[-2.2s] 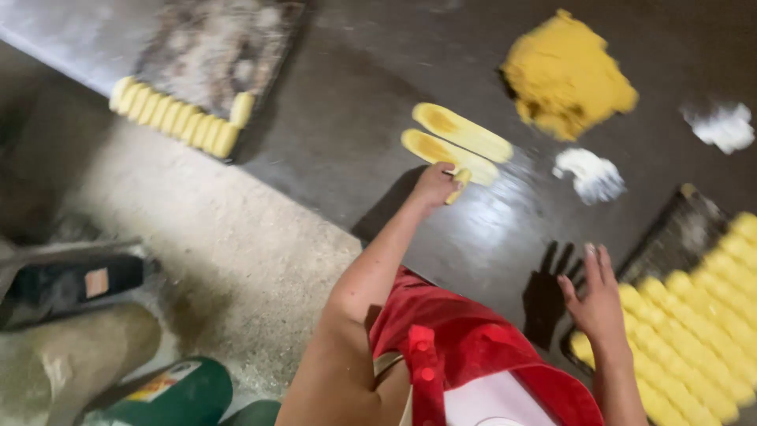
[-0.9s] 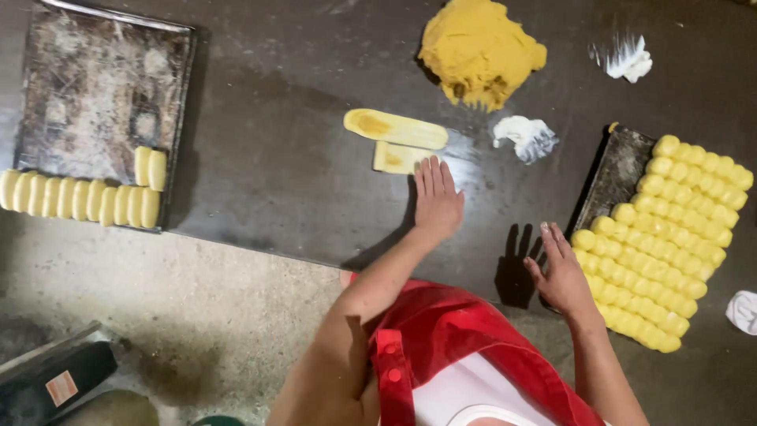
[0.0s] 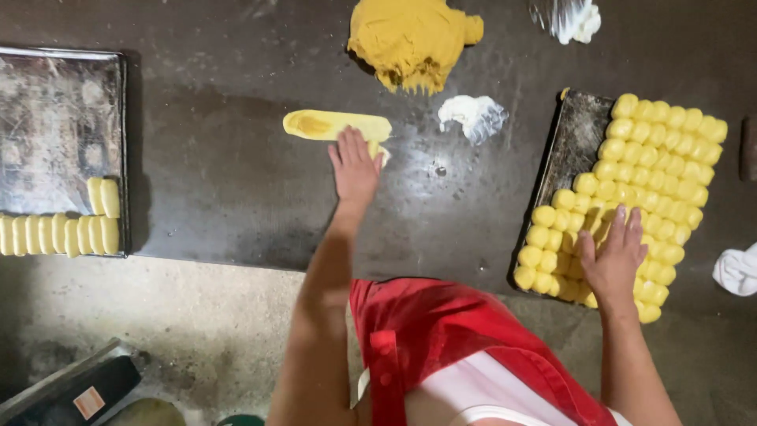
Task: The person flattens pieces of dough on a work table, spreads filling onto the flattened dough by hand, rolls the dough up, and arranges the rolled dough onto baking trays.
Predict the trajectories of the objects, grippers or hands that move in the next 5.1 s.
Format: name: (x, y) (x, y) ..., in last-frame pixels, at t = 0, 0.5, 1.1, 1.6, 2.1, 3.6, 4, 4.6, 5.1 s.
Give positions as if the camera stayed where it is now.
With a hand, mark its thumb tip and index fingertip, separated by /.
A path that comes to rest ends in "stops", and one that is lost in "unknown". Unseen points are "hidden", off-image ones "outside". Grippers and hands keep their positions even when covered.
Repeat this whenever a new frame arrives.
yellow dough piece with filling: (374, 151) (366, 165) (128, 223) (117, 209) stops
yellow dough piece with filling: (337, 125) (337, 125) (337, 125) (337, 125) (356, 118) (127, 207) hidden hidden hidden
left hand: (380, 154)/(354, 131) (380, 159)/(380, 145) (150, 213)/(140, 210) (281, 140)/(271, 122) (349, 117)/(328, 92) (143, 196)/(139, 193) (149, 193)/(127, 189) (531, 146)/(559, 100) (591, 117)/(596, 98)
right hand: (584, 239)/(621, 212) (567, 212)/(607, 188) (459, 222)/(476, 181) (479, 233)/(498, 197) (542, 237)/(564, 202) (424, 216)/(428, 178) (447, 220)/(456, 182) (573, 243)/(614, 232) (619, 247)/(620, 246)

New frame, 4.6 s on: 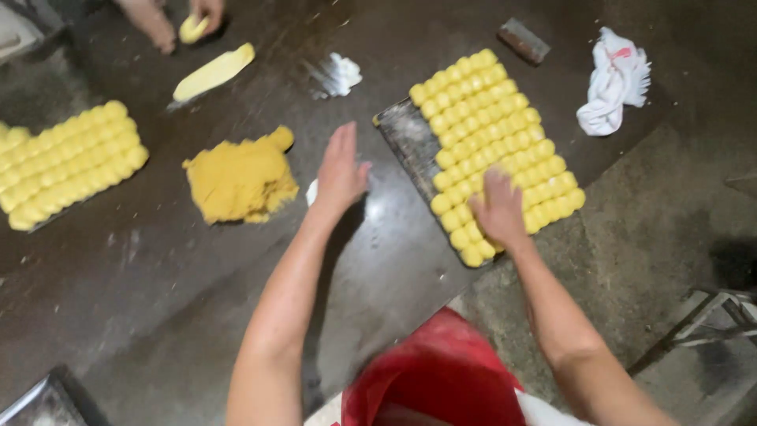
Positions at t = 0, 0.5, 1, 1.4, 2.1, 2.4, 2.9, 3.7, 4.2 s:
yellow dough piece: hidden (416, 91) (348, 153) (387, 156) (305, 228) (314, 227) (300, 229) (286, 238) (277, 244)
left hand: (366, 165)/(351, 124) (410, 102)/(401, 88) (351, 156)/(348, 143) (388, 168)/(379, 155) (303, 232)/(293, 227) (315, 225)/(315, 224) (313, 226)/(310, 223) (276, 252)/(267, 244) (253, 272)/(240, 269)
right hand: (472, 198)/(490, 167) (501, 176)/(504, 173) (440, 115)/(444, 83) (408, 156)/(397, 120) (380, 157)/(372, 130) (352, 220)/(341, 193) (325, 268)/(315, 225) (310, 272)/(302, 224) (330, 250)/(321, 209)

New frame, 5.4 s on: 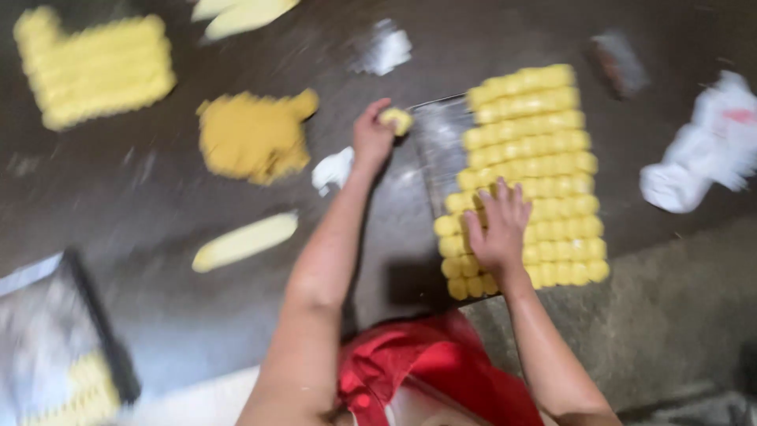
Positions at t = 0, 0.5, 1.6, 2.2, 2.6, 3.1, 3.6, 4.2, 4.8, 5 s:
yellow dough piece: (396, 121) (260, 236) (262, 251) (250, 253) (248, 243) stops
yellow dough piece: hidden hidden hidden hidden hidden (464, 157) (276, 219) (282, 255) (269, 261) (260, 268)
left hand: (397, 126)/(391, 106) (264, 236)/(263, 228) (263, 250)/(261, 244) (238, 260)/(222, 253) (253, 226)/(240, 209) (471, 166)/(466, 146) (286, 218)/(282, 210) (304, 245)/(306, 243) (277, 260)/(275, 252) (267, 269)/(265, 263)
right hand: (467, 216)/(480, 194) (361, 174)/(368, 142) (271, 293)/(275, 249) (272, 291)/(274, 248) (364, 240)/(380, 207) (471, 212)/(503, 184) (358, 170)/(365, 135) (291, 289)/(291, 252) (282, 298)/(286, 254) (293, 294)/(297, 246)

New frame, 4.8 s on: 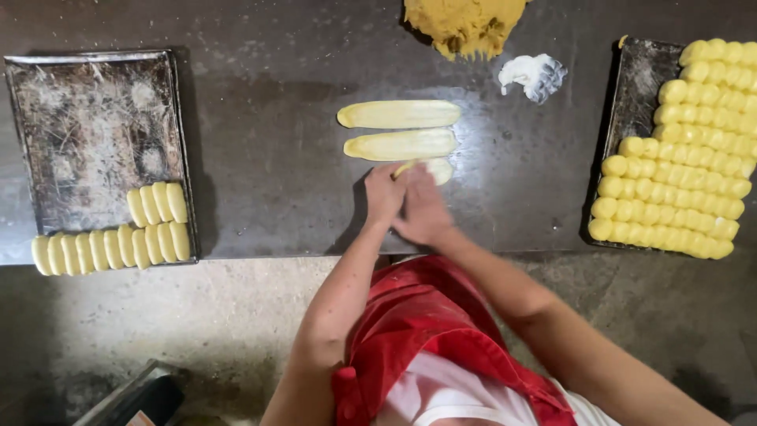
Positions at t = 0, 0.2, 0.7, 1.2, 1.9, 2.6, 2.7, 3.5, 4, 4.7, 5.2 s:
yellow dough piece: (426, 172) (414, 176) (405, 163) (413, 166) stops
yellow dough piece: hidden hidden hidden hidden (515, 130) (442, 189) (441, 190) (423, 188) (404, 201) (424, 180) (424, 180)
yellow dough piece: hidden hidden hidden hidden hidden hidden hidden hidden hidden (596, 156) (455, 167)
left hand: (403, 173)/(400, 164) (392, 179)/(387, 172) (358, 162)/(341, 149) (537, 138)/(542, 102) (494, 130)/(482, 119) (426, 181)/(421, 178) (426, 183)/(420, 179) (386, 189)/(382, 181) (351, 197)/(337, 187) (607, 162)/(604, 144) (475, 167)/(467, 156)
right hand: (396, 216)/(414, 169) (411, 216)/(430, 165) (432, 209)/(448, 161) (624, 198)/(665, 178) (573, 124)/(594, 89) (437, 226)/(444, 188) (437, 227)/(445, 188) (381, 239)/(399, 188) (450, 237)/(466, 194) (634, 197)/(670, 176) (549, 100)/(563, 64)

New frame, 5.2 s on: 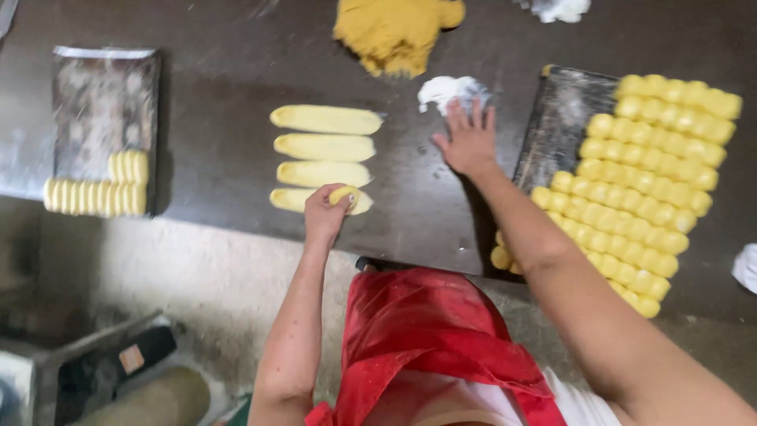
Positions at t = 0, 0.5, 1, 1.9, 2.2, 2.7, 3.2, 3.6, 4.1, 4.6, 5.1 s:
yellow dough piece: (344, 196) (365, 221) (355, 226) (340, 222) (347, 216) (338, 234) stops
left hand: (352, 198)/(349, 188) (359, 222)/(361, 218) (340, 228)/(337, 222) (303, 224)/(289, 212) (306, 219)/(293, 208) (297, 236)/(284, 226) (299, 237)/(286, 227) (288, 235)/(276, 226) (291, 232)/(278, 222) (293, 232)/(279, 223) (286, 234)/(273, 224)
right hand: (434, 137)/(450, 103) (367, 242)/(370, 209) (347, 270)/(351, 227) (361, 262)/(357, 216) (376, 249)/(388, 213) (413, 86)/(414, 59) (319, 141)/(314, 125) (305, 161)/(294, 136) (290, 163)/(278, 138) (396, 66)/(383, 47) (294, 182)/(283, 154)

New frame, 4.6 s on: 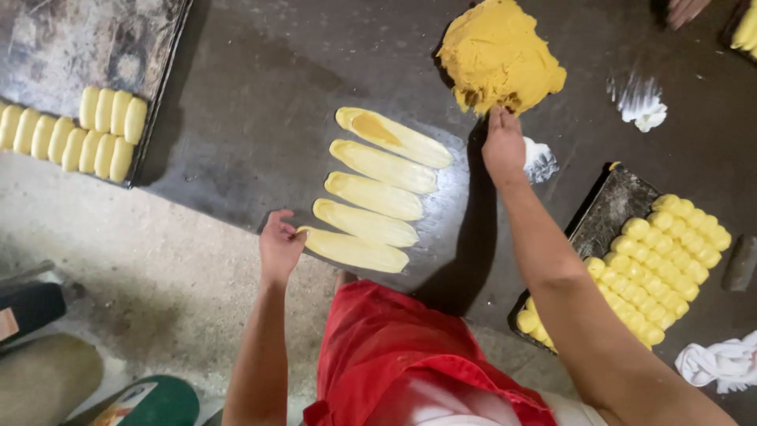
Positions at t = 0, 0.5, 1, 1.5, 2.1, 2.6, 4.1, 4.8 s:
right hand: (497, 130)/(496, 106) (355, 188)/(354, 152) (404, 213)/(404, 176) (486, 141)/(481, 133) (369, 243)/(362, 208) (353, 237)/(345, 202) (348, 260)/(339, 228) (458, 136)/(487, 103)

